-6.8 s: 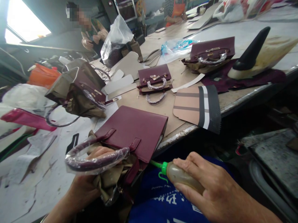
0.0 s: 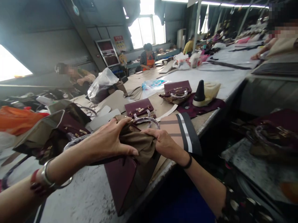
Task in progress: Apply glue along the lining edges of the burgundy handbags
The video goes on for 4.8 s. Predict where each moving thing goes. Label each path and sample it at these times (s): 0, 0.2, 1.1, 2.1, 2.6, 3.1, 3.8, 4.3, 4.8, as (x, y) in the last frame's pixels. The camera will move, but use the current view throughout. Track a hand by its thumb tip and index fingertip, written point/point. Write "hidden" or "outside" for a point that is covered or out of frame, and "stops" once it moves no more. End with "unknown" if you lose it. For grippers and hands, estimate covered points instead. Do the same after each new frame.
burgundy handbag with olive lining: (130, 164) (132, 167) (138, 161) (142, 168) stops
glue bottle with green nozzle: (289, 191) (289, 191) (289, 191) hidden hidden (205, 165) (198, 155) (194, 155) (194, 152)
left hand: (137, 149)/(131, 121) (142, 152)/(133, 128) (156, 146)/(152, 140) (161, 142)/(159, 140) (161, 142)/(161, 139) (158, 139)/(158, 136) stops
right hand: (148, 141)/(136, 136) (150, 141)/(137, 136) (156, 140)/(151, 137) unknown

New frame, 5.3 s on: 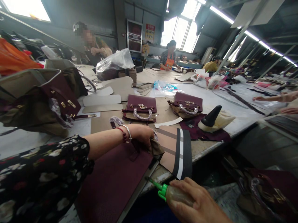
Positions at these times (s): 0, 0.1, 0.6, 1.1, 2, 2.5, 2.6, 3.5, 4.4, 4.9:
burgundy handbag with olive lining: (119, 175) (119, 175) (119, 175) (119, 175) (117, 174) (111, 169) (110, 169) (104, 172) (101, 169) (96, 173)
glue bottle with green nozzle: (177, 196) (181, 187) (183, 183) (173, 203) (164, 221) (164, 208) (166, 205) (160, 203) (159, 193) (160, 190)
left hand: (150, 150)/(151, 143) (150, 151)/(151, 143) (150, 151)/(150, 144) (149, 150)/(150, 145) (147, 147)/(148, 141) (142, 136)/(143, 131) (141, 135)/(142, 130) (128, 141)/(124, 135) (107, 153)/(110, 145) (95, 166)/(99, 159)
right hand: (176, 198)/(168, 184) (177, 191)/(171, 178) (179, 188)/(173, 177) (172, 209)/(164, 194) outside/(155, 208) (161, 217)/(155, 197) (162, 213)/(156, 193) (158, 212)/(152, 192) (158, 198)/(154, 183) (158, 195)/(155, 181)

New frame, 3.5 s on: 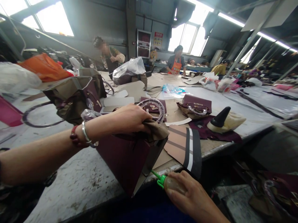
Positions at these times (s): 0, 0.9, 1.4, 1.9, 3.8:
burgundy handbag with olive lining: (133, 152) (132, 148) (129, 150) (127, 152) (115, 162)
glue bottle with green nozzle: (173, 185) (173, 178) (173, 176) (171, 177) (166, 190)
left hand: (149, 130)/(145, 127) (136, 137)/(137, 132) (129, 145)/(130, 141) (122, 147)/(125, 146) (102, 160)/(115, 158)
right hand: (173, 191)/(166, 177) (172, 181)/(168, 171) (172, 178)/(168, 170) (170, 181)/(166, 171) (166, 194)/(161, 182)

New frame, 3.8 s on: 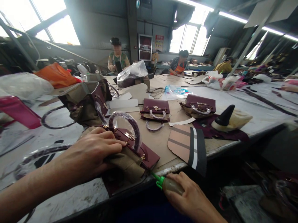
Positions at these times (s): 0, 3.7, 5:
burgundy handbag with olive lining: (123, 158) (117, 167) (122, 162)
glue bottle with green nozzle: (171, 186) (157, 215) outside
left hand: (111, 156)/(123, 154) (98, 186)/(108, 176) (100, 180)/(112, 171)
right hand: (172, 190)/(166, 179) outside/(153, 215) outside/(142, 221)

